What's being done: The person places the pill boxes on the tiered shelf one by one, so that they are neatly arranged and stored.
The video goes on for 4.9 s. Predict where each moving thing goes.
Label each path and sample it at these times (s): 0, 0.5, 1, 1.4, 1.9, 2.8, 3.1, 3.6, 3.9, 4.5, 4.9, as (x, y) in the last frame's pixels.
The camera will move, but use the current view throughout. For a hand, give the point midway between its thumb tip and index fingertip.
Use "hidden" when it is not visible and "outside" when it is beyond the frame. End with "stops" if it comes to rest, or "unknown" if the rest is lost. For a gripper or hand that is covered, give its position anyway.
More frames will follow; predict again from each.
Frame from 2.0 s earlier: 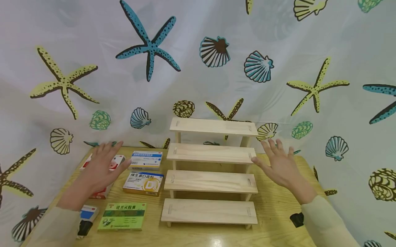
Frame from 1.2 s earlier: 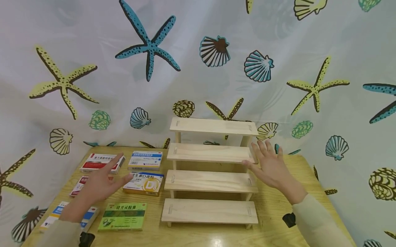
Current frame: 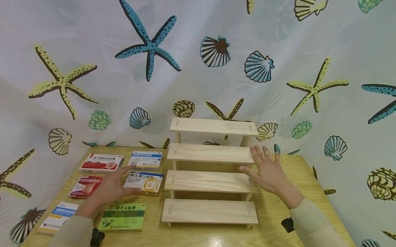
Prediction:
white and orange vitamin D box: (144, 183) (144, 183) (145, 182) (145, 182) (144, 174) (139, 147) (145, 139) (161, 132) (170, 128) (191, 124) (204, 124)
left hand: (136, 172) (138, 173) (137, 176) (137, 176) (135, 170) (129, 148) (133, 140) (147, 131) (156, 128) (174, 123) (187, 123)

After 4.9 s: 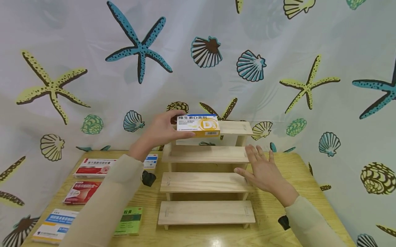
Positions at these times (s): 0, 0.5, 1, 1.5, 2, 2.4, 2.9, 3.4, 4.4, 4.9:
white and orange vitamin D box: (198, 125) (213, 122) (225, 122) (232, 121) stops
left hand: (181, 124) (196, 123) (206, 121) (212, 120) (213, 121) (213, 121) (212, 121) (213, 119) (191, 117) (164, 128)

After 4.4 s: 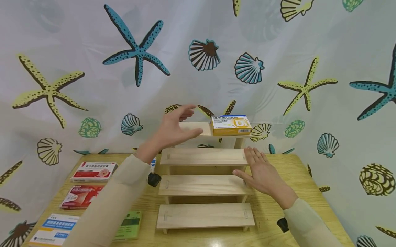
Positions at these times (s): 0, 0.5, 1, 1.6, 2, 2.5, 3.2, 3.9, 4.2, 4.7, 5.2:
green pill box: (127, 225) (127, 225) (127, 225) (127, 225) (127, 225) (127, 225) (127, 225) (114, 227) (116, 226) (117, 225) (117, 215)
left hand: (189, 119) (162, 131) (143, 148) (129, 169) (122, 183) (115, 197) (115, 207) (115, 214) (114, 214) (114, 216) (114, 206)

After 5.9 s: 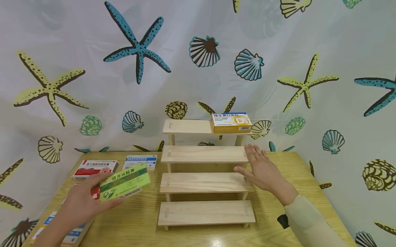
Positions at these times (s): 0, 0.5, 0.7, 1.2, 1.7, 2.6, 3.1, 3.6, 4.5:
green pill box: (125, 183) (135, 163) (139, 159) (149, 147) (158, 135) (175, 126) (183, 124) (188, 124) (193, 124)
left hand: (116, 178) (129, 162) (131, 158) (139, 146) (147, 137) (161, 126) (169, 124) (173, 123) (178, 123)

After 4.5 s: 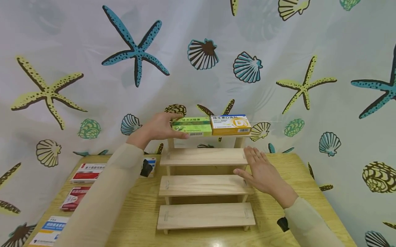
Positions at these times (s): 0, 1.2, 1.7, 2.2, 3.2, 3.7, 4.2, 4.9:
white and blue pill box: (149, 165) (149, 165) (149, 165) (149, 165) (138, 166) (139, 165) (140, 165) (139, 169)
left hand: (177, 125) (167, 118) (142, 124) (134, 139) (134, 155) (136, 159) (136, 162) (132, 168)

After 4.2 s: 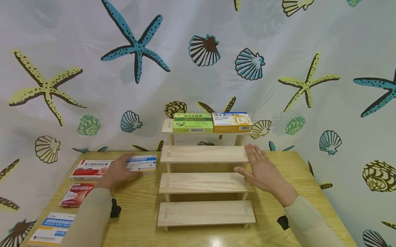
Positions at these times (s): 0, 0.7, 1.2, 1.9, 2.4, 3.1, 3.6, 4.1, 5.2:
white and blue pill box: (141, 163) (141, 167) (136, 164) (127, 160) (136, 158) (159, 160) (172, 157) (190, 156) (213, 153)
left hand: (136, 159) (132, 165) (129, 161) (122, 159) (127, 157) (147, 158) (158, 154) (174, 154) (196, 150)

